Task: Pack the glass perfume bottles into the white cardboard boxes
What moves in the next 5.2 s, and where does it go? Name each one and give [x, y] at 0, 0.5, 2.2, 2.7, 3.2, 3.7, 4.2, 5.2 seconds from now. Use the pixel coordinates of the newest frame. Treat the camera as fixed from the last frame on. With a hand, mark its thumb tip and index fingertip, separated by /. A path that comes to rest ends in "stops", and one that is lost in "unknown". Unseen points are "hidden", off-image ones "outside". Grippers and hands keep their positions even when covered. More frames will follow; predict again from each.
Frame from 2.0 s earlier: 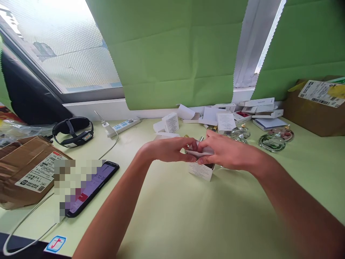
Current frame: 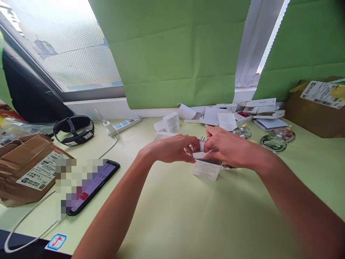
pink glass perfume bottle with gold cap: [229, 165] [229, 165] [231, 157] [236, 153] [221, 144] [206, 142] [203, 143] [206, 147]
left hand: [197, 162]/[200, 154] [193, 156]/[198, 149] [195, 151]/[206, 147] [195, 153]/[206, 147] [198, 156]/[201, 149] [201, 158]/[196, 151] [198, 158]/[198, 150] [204, 158]/[199, 153]
right hand: [206, 156]/[212, 161] [211, 152]/[211, 150] [234, 158]/[240, 155] [241, 153]/[241, 150] [229, 148]/[223, 141] [216, 144]/[210, 137] [211, 147]/[209, 142] [210, 152]/[206, 147]

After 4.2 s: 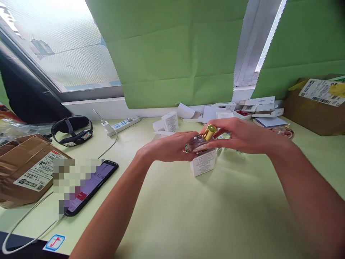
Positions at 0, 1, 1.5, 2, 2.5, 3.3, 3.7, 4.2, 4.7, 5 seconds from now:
pink glass perfume bottle with gold cap: [200, 142] [203, 146] [201, 151] [203, 155] [203, 155] hidden hidden hidden hidden hidden
left hand: [195, 157]/[195, 150] [202, 158]/[196, 152] [200, 159]/[198, 154] [196, 158]/[205, 144] [199, 157]/[204, 147] [201, 156]/[208, 142] [202, 159]/[205, 148] [198, 160]/[207, 151] stops
right hand: [208, 146]/[206, 141] [207, 152]/[203, 146] [204, 155]/[202, 157] [217, 136]/[213, 135] [214, 155]/[211, 154] [213, 155]/[209, 155] [212, 144]/[204, 147] [210, 149]/[204, 153] [211, 154]/[203, 153] [210, 153]/[203, 151]

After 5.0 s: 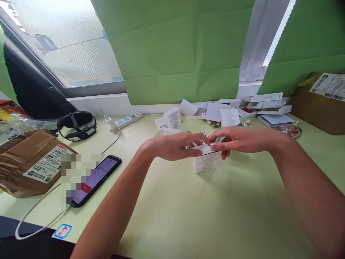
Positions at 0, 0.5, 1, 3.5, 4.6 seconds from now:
small white perfume box with printed text: [206, 158] [206, 158] [206, 158] [190, 115] [188, 117]
left hand: [204, 154]/[211, 147] [203, 155]/[210, 148] [202, 157]/[211, 148] [193, 103]/[194, 94] [189, 115]/[191, 113]
right hand: [213, 149]/[206, 148] [214, 152]/[207, 148] [214, 155]/[209, 149] [288, 81]/[282, 81] [290, 77]/[284, 77]

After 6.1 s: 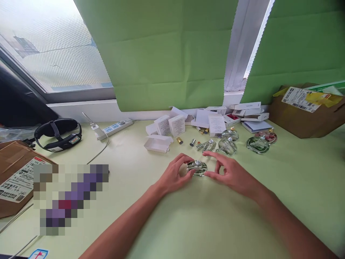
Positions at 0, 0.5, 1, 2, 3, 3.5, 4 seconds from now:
clear round perfume bottle with gold cap: [197, 168] [197, 165] [193, 162] [183, 150] stops
white perfume box with flower picture: [217, 125] [217, 125] [218, 117] [218, 195] [213, 185] [217, 182] [218, 182]
left hand: [194, 170]/[195, 163] [192, 168]/[194, 161] [190, 164]/[191, 157] [193, 169]/[194, 165] [210, 201]/[204, 165] [213, 207]/[207, 163] [213, 207]/[209, 165]
right hand: [206, 172]/[203, 156] [218, 112]/[226, 109] [207, 106]/[215, 102] [217, 175]/[205, 192] [231, 190]/[212, 167] [234, 185]/[213, 165] [236, 183]/[214, 165]

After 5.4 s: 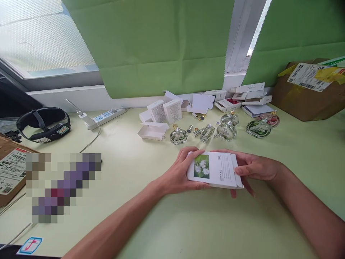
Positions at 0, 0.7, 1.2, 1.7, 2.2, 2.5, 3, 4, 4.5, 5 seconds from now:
white perfume box with flower picture: [215, 169] [211, 167] [210, 162] [209, 161] [210, 161] [210, 162] [209, 167] [203, 160] [203, 163] [205, 169]
left hand: [210, 192]/[206, 151] [210, 189]/[205, 149] [209, 185]/[202, 148] [208, 184]/[201, 147] [207, 182]/[201, 146] [208, 183]/[201, 147] [210, 189]/[206, 150] [207, 182]/[201, 143] [208, 186]/[203, 146] [208, 191]/[206, 150]
right hand: [235, 172]/[212, 152] [227, 164]/[212, 151] [227, 165]/[213, 143] [226, 163]/[211, 143] [222, 146]/[212, 144] [221, 147]/[212, 147] [217, 151]/[210, 150] [216, 166]/[204, 144] [218, 177]/[203, 144] [219, 168]/[203, 147]

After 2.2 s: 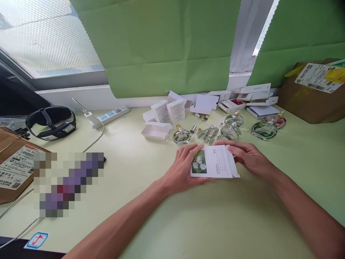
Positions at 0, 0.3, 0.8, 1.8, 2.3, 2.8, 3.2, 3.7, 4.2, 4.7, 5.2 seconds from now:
white perfume box with flower picture: [213, 162] [214, 163] [213, 168] [207, 161] [207, 164] [209, 169] [208, 174] [210, 176] [207, 174] [215, 172] [209, 178]
folded white cardboard insert: [264, 112] [264, 112] [264, 112] [264, 112] [264, 112] [264, 112] [264, 112] [260, 111] [262, 103] [281, 66] [249, 150]
left hand: [210, 182]/[204, 146] [211, 183]/[205, 147] [214, 189]/[210, 150] [211, 182]/[205, 143] [212, 186]/[207, 146] [211, 192]/[210, 150] [211, 195]/[216, 159] [198, 171]/[207, 166] [201, 192]/[205, 152] [196, 171]/[205, 158] [192, 163]/[205, 160]
right hand: [227, 147]/[215, 144] [225, 148]/[216, 147] [221, 151]/[214, 150] [221, 166]/[208, 144] [222, 178]/[207, 144] [223, 168]/[206, 148] [246, 133]/[239, 123] [249, 110]/[251, 105] [254, 92]/[256, 90] [316, 49]/[307, 55] [263, 126]/[263, 128]

